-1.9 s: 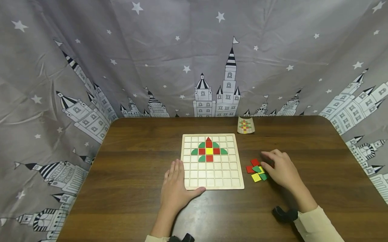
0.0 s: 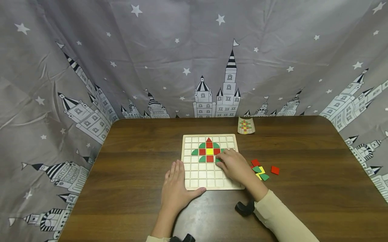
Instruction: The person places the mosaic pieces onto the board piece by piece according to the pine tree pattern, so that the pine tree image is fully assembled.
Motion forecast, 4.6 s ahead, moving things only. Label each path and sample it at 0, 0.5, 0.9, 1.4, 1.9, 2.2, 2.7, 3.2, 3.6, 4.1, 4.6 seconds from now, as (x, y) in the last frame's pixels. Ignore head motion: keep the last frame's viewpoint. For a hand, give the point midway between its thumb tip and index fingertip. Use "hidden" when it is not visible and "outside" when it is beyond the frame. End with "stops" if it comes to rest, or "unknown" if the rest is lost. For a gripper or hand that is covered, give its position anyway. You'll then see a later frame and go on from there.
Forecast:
right hand: (209, 161) (208, 161) (208, 160) (207, 160) (208, 161) (209, 161) (235, 162) (253, 174) (253, 176) stops

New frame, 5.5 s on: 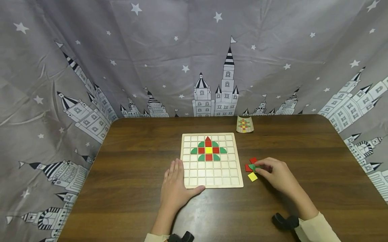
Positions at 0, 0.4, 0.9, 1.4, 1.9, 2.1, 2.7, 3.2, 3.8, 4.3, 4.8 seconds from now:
green quarter-circle tile: (256, 167) (220, 162) (196, 165) stops
red square tile: (274, 168) (274, 168) (274, 168) (274, 168) (274, 168) (274, 168) (274, 168) (274, 168) (273, 171) (265, 165) (245, 160)
right hand: (246, 168) (212, 162) (187, 164) (185, 165) (185, 165) (186, 167) (204, 163) (250, 164) (261, 171) (254, 165) (235, 160)

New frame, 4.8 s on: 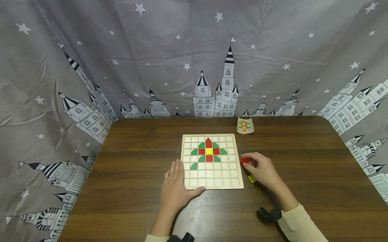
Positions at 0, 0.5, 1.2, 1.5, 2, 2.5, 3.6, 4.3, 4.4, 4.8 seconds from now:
red square tile: (245, 161) (207, 165) (202, 164) stops
right hand: (235, 161) (198, 165) (193, 165) (193, 165) (193, 165) (196, 169) (246, 182) (242, 179) (241, 179) (239, 174)

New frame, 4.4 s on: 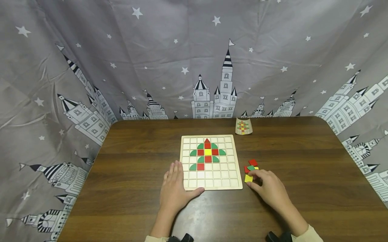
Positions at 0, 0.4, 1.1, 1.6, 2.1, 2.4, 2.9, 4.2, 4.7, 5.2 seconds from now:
yellow square tile: (249, 178) (246, 176) (223, 165) (208, 166) stops
right hand: (240, 180) (238, 175) (215, 163) (200, 164) (200, 165) (200, 166) (200, 167) (249, 161) stops

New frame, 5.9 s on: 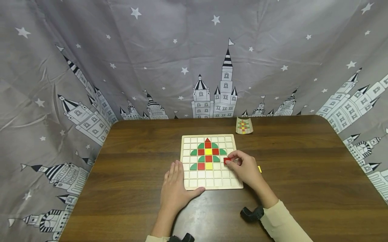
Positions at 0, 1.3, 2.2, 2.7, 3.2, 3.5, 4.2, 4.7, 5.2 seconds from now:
green quarter-circle tile: (253, 168) (253, 168) (253, 168) (253, 168) (254, 168) (256, 167) (255, 165) (239, 162) (223, 165)
red square tile: (227, 160) (216, 165) stops
right hand: (220, 160) (208, 165) (215, 164) (245, 163) (246, 165) (245, 166) (247, 163) (231, 161) (214, 165)

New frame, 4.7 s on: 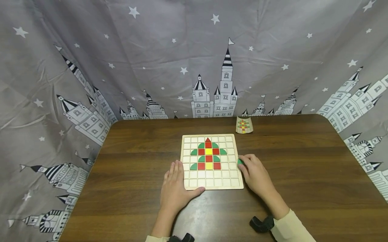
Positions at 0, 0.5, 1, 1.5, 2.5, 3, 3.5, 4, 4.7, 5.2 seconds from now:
green quarter-circle tile: (239, 162) (223, 165) (224, 166) (224, 166) (225, 166) (225, 166) (225, 166) (225, 166) (225, 166) hidden
red square tile: (251, 170) (251, 170) (251, 170) (251, 170) (252, 172) (254, 172) (253, 172) (256, 173) (245, 168) (211, 172)
right hand: (231, 160) (214, 165) (215, 165) (216, 166) (239, 171) (245, 170) (244, 170) (247, 173) (236, 169) (203, 172)

